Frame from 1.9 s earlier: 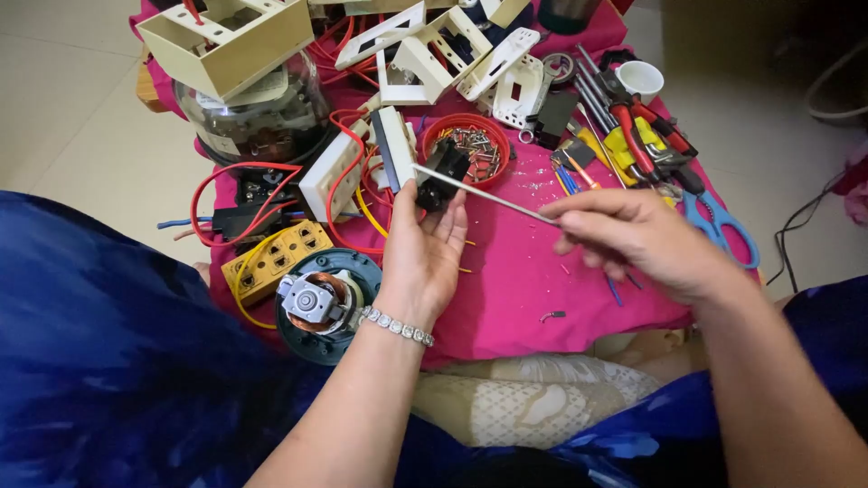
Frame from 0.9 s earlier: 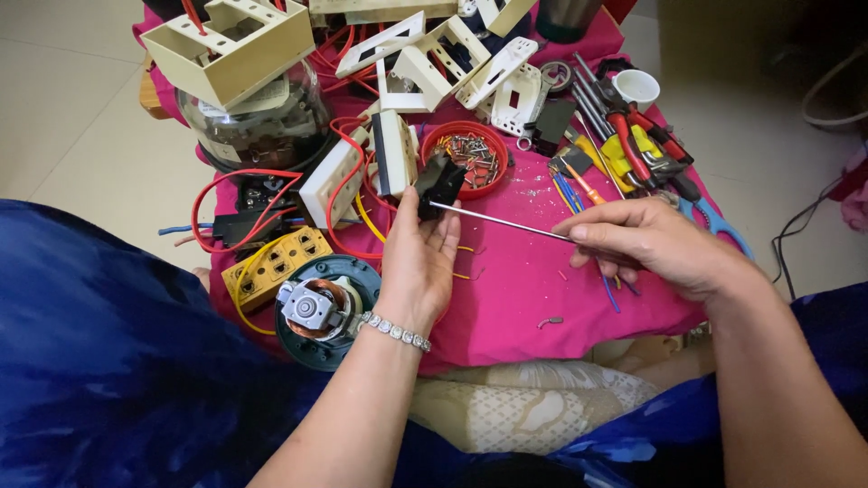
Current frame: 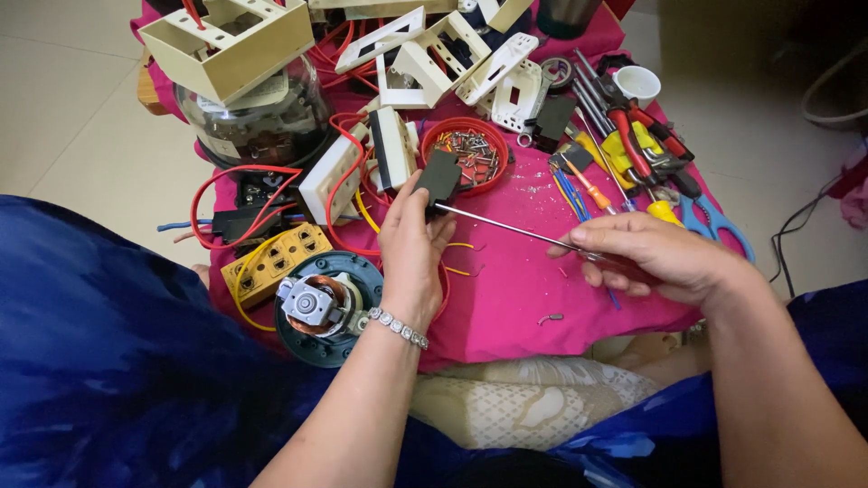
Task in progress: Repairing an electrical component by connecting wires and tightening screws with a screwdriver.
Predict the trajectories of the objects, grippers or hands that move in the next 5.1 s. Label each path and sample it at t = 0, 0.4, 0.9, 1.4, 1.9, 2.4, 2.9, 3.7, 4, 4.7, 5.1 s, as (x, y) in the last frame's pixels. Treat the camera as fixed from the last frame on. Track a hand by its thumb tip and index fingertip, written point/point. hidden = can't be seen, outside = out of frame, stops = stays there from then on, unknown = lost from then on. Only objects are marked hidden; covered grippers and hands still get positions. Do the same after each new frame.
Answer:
black electrical component: (438, 180) (436, 179) (445, 182) (451, 182) (455, 181) (461, 182) (455, 181) (458, 178) (466, 187) stops
long red-handled screwdriver: (559, 243) (556, 241) (553, 258) (540, 245) (527, 245) (526, 242) (539, 223) (544, 246) stops
left hand: (421, 195)/(420, 172) (418, 193)/(417, 170) (436, 194)/(427, 173) (448, 195)/(429, 172) (452, 195)/(433, 173) (457, 195)/(439, 171) (443, 190)/(441, 177) (445, 189)/(451, 187) (459, 199)/(450, 186) stops
right hand: (574, 237)/(560, 260) (566, 234)/(567, 259) (541, 251)/(542, 277) (532, 250)/(526, 250) (517, 247)/(510, 245) (515, 236)/(506, 244) (537, 224)/(533, 219) (544, 211)/(539, 200) (600, 212)/(598, 208) (575, 225)/(580, 222) (607, 234)/(601, 229)

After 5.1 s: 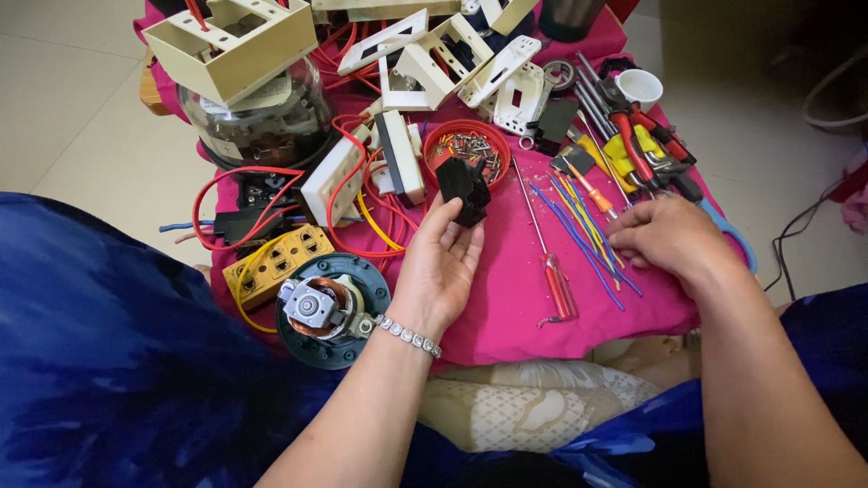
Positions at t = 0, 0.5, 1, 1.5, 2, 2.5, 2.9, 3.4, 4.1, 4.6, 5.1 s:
black electrical component: (462, 190) (465, 192) (465, 192) (465, 193) (465, 193) (466, 191) (466, 193) (466, 192) (453, 177) stops
short blue wire: (579, 244) (579, 244) (579, 244) (579, 244) (579, 244) (579, 244) (580, 245) (572, 250) (569, 248) (520, 280) (521, 281)
short blue wire: (594, 249) (594, 249) (594, 249) (594, 249) (594, 249) (592, 238) (585, 237) (576, 246) (576, 247) (533, 279) (529, 276)
left hand: (457, 203)/(445, 187) (459, 204)/(449, 188) (462, 204)/(450, 188) (463, 204)/(451, 188) (462, 204)/(450, 189) (463, 204)/(451, 188) (463, 205)/(450, 189) (463, 205)/(451, 188) (451, 187)/(439, 175) (440, 182)/(446, 180) (443, 187)/(445, 178)
right hand: (609, 238)/(602, 232) (593, 239)/(598, 241) (617, 234)/(610, 225) (599, 226)/(603, 220) (604, 235)/(603, 229) (598, 235)/(602, 241) (578, 240)/(586, 244) (568, 238)/(572, 248) (562, 237)/(566, 235) (513, 282)/(527, 260) (508, 278)/(522, 262)

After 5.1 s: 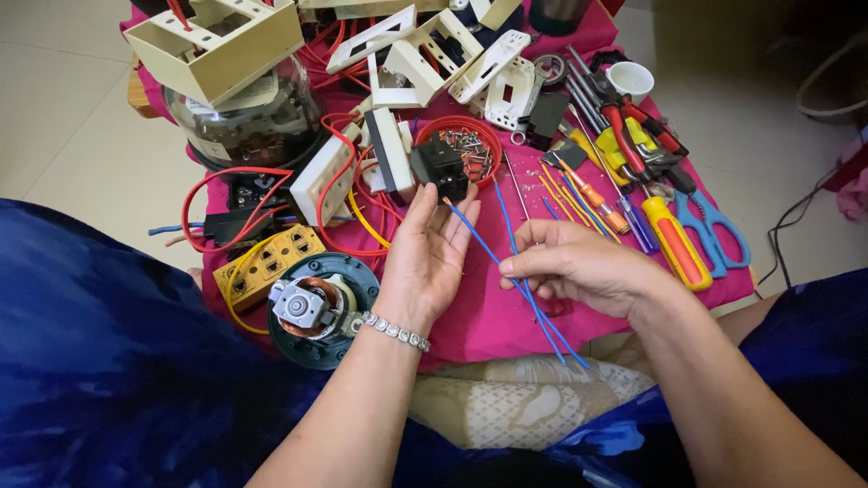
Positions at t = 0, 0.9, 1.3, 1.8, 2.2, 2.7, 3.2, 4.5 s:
black electrical component: (439, 169) (441, 160) (446, 159) (454, 167) (508, 201) (525, 214) (522, 206) (472, 204)
short blue wire: (513, 277) (504, 282) (504, 290) (486, 304) (480, 336) (479, 324) (434, 189) (461, 105)
short blue wire: (519, 271) (510, 273) (514, 275) (571, 259) (587, 277) stops
left hand: (433, 184)/(435, 175) (444, 185)/(426, 164) (450, 187)/(432, 163) (458, 193)/(440, 167) (507, 224)/(490, 193) (509, 234)/(499, 201) (495, 198)/(490, 180) (463, 172)/(463, 162)
right hand: (499, 274)/(513, 257) (488, 270)/(501, 256) (493, 271)/(506, 258) (553, 241)/(566, 235) (516, 187)/(525, 156) (526, 197)/(529, 197) (528, 182)/(526, 188) (457, 228)/(478, 200)

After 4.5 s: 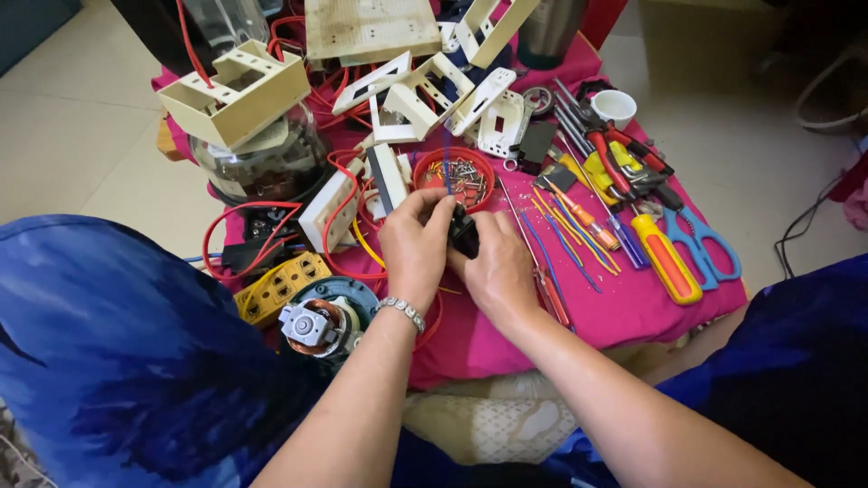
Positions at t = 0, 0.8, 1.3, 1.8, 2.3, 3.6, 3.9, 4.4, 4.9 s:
long red-handled screwdriver: (534, 264) (534, 264) (538, 250) (484, 249) (483, 249) (537, 296) (547, 330) (549, 318) (559, 313)
short blue wire: (446, 142) (452, 113) (451, 118) (445, 103) (442, 110) (433, 116) (439, 112) (442, 109) (452, 106)
right hand: (449, 253)/(468, 227) (490, 268)/(499, 231) (534, 257)/(535, 251) (452, 248)/(464, 229) (447, 247)/(461, 229) (533, 304)/(526, 269) (527, 345)/(522, 296) (545, 329)/(532, 297) (553, 322)/(540, 288)

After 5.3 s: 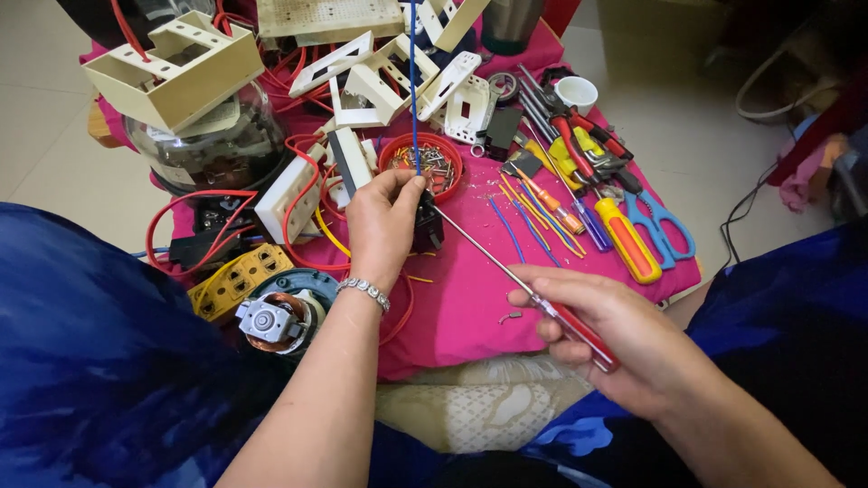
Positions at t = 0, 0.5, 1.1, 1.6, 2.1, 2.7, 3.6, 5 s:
long red-handled screwdriver: (532, 293) (526, 296) (527, 297) (530, 296) (533, 299) (526, 310) (534, 309) (536, 309)
short blue wire: (414, 88) (416, 94) (415, 94) (416, 93) (425, 92) (429, 89) (430, 91) (438, 95)
right hand: (538, 287)/(507, 271) (529, 301)/(508, 279) (529, 306)/(512, 277) (540, 300)/(515, 278) (541, 297)/(542, 308) (522, 313)/(529, 314) (526, 322)/(540, 312) (529, 325)/(531, 309)

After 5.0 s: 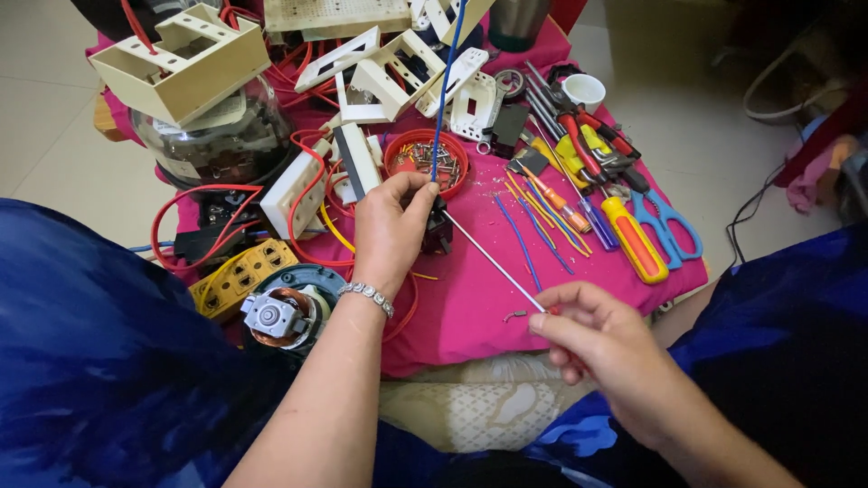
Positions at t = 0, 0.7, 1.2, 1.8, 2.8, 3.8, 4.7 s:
long red-handled screwdriver: (540, 308) (537, 305) (535, 301) (537, 297) (532, 304) (535, 308) (519, 258)
short blue wire: (443, 91) (447, 90) (449, 95) (451, 96) (452, 98) (455, 100) (460, 103)
right hand: (532, 323)/(535, 308) (546, 302)/(529, 302) (543, 310)/(529, 298) (542, 320)/(529, 290) (539, 313)/(513, 294) (558, 299)/(522, 299) (515, 278)/(519, 259)

